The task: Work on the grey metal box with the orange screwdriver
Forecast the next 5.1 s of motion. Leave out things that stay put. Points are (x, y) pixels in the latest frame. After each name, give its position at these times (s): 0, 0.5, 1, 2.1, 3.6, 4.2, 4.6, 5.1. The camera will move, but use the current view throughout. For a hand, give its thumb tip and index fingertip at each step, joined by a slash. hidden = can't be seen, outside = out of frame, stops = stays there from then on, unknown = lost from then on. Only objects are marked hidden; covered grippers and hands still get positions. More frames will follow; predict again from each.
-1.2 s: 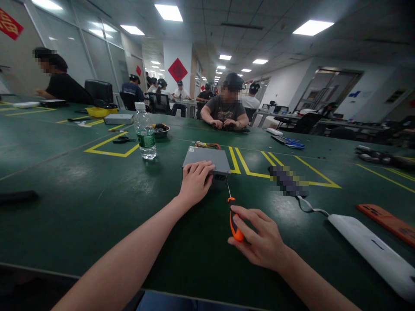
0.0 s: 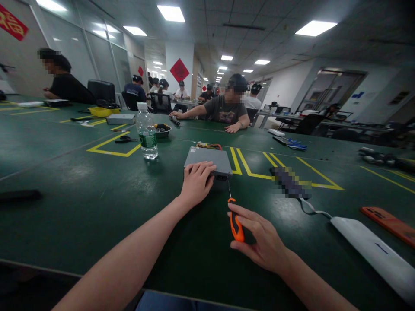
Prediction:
orange and black screwdriver: (233, 210) (234, 209) (235, 208) (232, 209) (219, 208) (217, 209) stops
right hand: (234, 241)/(233, 220) (235, 240)/(229, 219) (236, 240)/(230, 220) (233, 242)/(230, 218) (219, 241)/(211, 224) (218, 241)/(213, 221) (211, 241)/(214, 223) (212, 242)/(209, 222)

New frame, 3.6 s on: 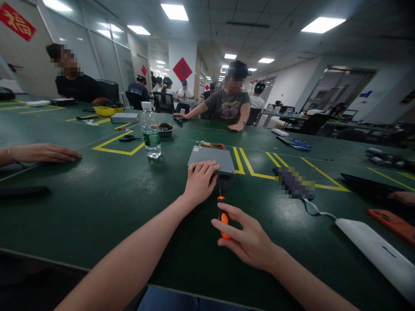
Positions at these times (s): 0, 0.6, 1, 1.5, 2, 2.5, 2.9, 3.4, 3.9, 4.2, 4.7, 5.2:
right hand: (223, 240)/(215, 224) (221, 241)/(217, 221) (214, 241)/(217, 223) (215, 242)/(212, 222) (215, 240)/(210, 222) (213, 241)/(209, 225) (213, 240)/(206, 222) (215, 240)/(208, 221) (213, 241)/(207, 220) (212, 244)/(212, 222) (214, 243)/(211, 219) (215, 242)/(212, 220)

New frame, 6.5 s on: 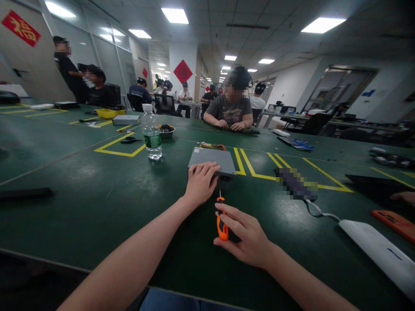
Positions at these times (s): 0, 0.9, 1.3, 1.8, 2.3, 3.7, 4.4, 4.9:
orange and black screwdriver: (221, 210) (240, 213) (242, 209) (235, 212) (234, 212) stops
right hand: (217, 242)/(216, 220) (243, 239)/(238, 218) (245, 234)/(241, 215) (232, 242)/(232, 223) (232, 245)/(226, 220) (234, 239)/(234, 226) (238, 242)/(238, 221) (238, 243)/(233, 220)

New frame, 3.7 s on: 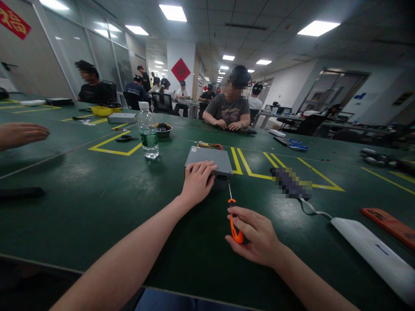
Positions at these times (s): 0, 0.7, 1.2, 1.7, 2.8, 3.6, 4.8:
orange and black screwdriver: (233, 211) (235, 209) (233, 209) (230, 210) (234, 211) (237, 211) (215, 209)
right hand: (230, 237)/(230, 224) (234, 240)/(234, 219) (233, 241)/(228, 218) (228, 241)/(224, 218) (229, 237)/(227, 215) (233, 237)/(235, 216) (213, 241)/(205, 224)

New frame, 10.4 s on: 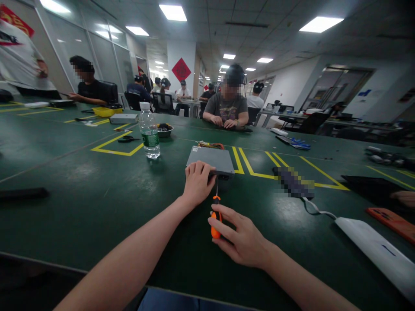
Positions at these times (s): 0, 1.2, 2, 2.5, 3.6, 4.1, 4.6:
orange and black screwdriver: (216, 207) (223, 208) (222, 208) (239, 206) (243, 209) (243, 209) (243, 205)
right hand: (217, 239)/(210, 222) (222, 234)/(223, 219) (222, 237)/(216, 217) (242, 227)/(243, 212) (251, 234)/(237, 217) (246, 236)/(240, 216) (249, 233)/(241, 214)

